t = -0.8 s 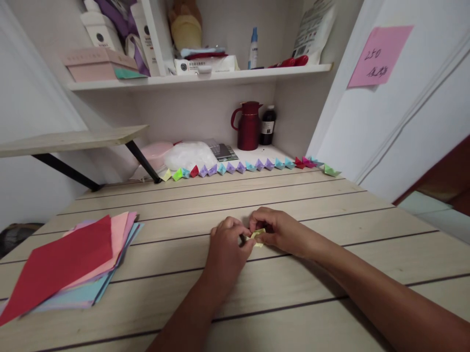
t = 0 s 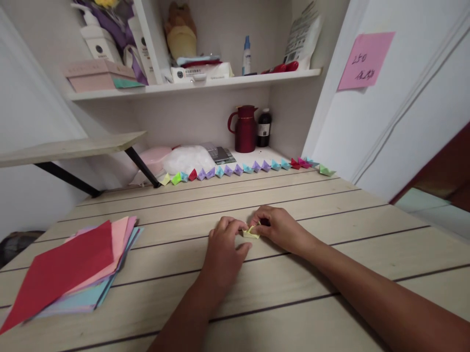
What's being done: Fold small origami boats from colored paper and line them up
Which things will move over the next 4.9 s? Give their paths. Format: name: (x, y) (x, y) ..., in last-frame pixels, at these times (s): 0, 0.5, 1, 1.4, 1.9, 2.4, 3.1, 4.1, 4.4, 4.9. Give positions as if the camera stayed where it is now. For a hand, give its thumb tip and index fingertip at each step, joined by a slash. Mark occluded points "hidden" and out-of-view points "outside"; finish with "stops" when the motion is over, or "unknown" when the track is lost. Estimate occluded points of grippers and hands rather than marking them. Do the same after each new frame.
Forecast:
yellow origami paper boat: (250, 234) (251, 236) (252, 235) (250, 232) (247, 227) (245, 225) (248, 235) (249, 230) (248, 231) (243, 228)
left hand: (246, 245)/(250, 233) (245, 239)/(248, 237) (246, 242)/(248, 235) (244, 238)/(246, 238) (243, 230)/(239, 231) (241, 227)/(237, 229) (244, 242)/(247, 239) (243, 238)/(247, 242) (244, 237)/(247, 240) (241, 235)/(244, 236)
right hand: (254, 229)/(251, 230) (257, 232)/(250, 235) (256, 231)/(254, 232) (253, 229)/(253, 231) (252, 225)/(257, 231) (249, 231)/(253, 229) (253, 241)/(250, 237) (250, 238)/(257, 231) (250, 236)/(253, 220) (245, 236)/(238, 221)

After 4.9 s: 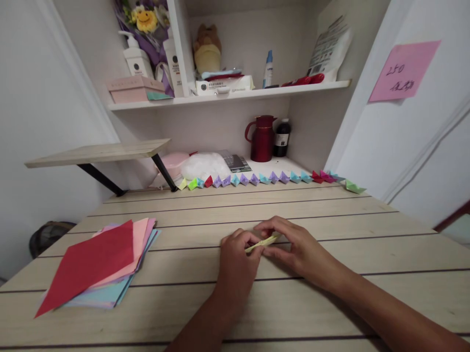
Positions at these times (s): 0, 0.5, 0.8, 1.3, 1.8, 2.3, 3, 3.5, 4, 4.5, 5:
yellow origami paper boat: (262, 242) (264, 238) (264, 237) (265, 237) (267, 237) (270, 239) (265, 235) (249, 223) (270, 231) (262, 229) (260, 226)
left hand: (259, 250)/(263, 250) (257, 244)/(260, 248) (263, 242)/(261, 248) (263, 239)/(262, 243) (254, 230)/(265, 245) (268, 245)/(267, 246) (261, 235)/(261, 239) (247, 222)/(256, 237) (270, 232)/(282, 255) (262, 232)/(266, 246) (259, 230)/(265, 244)
right hand: (264, 251)/(257, 234) (265, 250)/(261, 225) (268, 234)/(275, 243) (266, 240)/(268, 238) (269, 237)/(271, 235) (268, 242)/(270, 244) (275, 219)/(269, 239) (270, 231)/(258, 245) (267, 232)/(272, 256) (256, 245)/(262, 258) (256, 242)/(262, 256)

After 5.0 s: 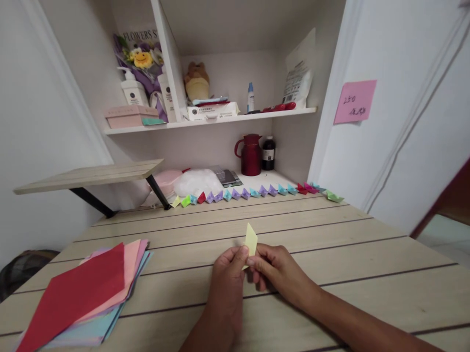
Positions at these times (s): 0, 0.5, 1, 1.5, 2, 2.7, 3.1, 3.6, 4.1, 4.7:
yellow origami paper boat: (250, 242) (258, 258) (257, 262) (252, 253) (256, 256) (258, 258) (260, 259) (260, 261) (259, 257) (259, 252)
left hand: (250, 246)/(256, 259) (248, 261)/(252, 267) (254, 270)/(250, 253) (248, 269)/(251, 253) (245, 269)/(246, 256) (247, 262)/(251, 271) (248, 262)/(251, 271) (251, 263)/(254, 271) (252, 261)/(256, 267) (250, 265)/(255, 264)
right hand: (247, 257)/(254, 272) (264, 260)/(260, 243) (267, 264)/(263, 259) (268, 256)/(265, 257) (273, 259)/(270, 260) (272, 259)/(269, 263) (267, 265)/(264, 258) (265, 261)/(260, 260) (264, 255)/(262, 262) (272, 253)/(261, 241)

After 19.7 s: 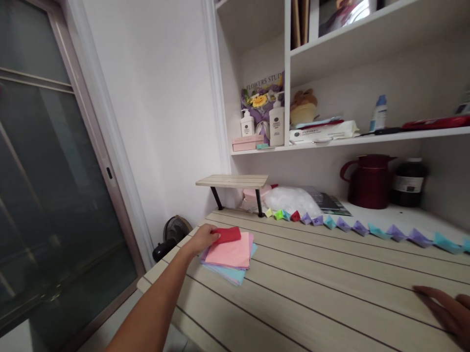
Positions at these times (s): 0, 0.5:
red paper sheet: (226, 235) (338, 263)
left hand: (222, 223)/(223, 221) (323, 250)/(322, 252)

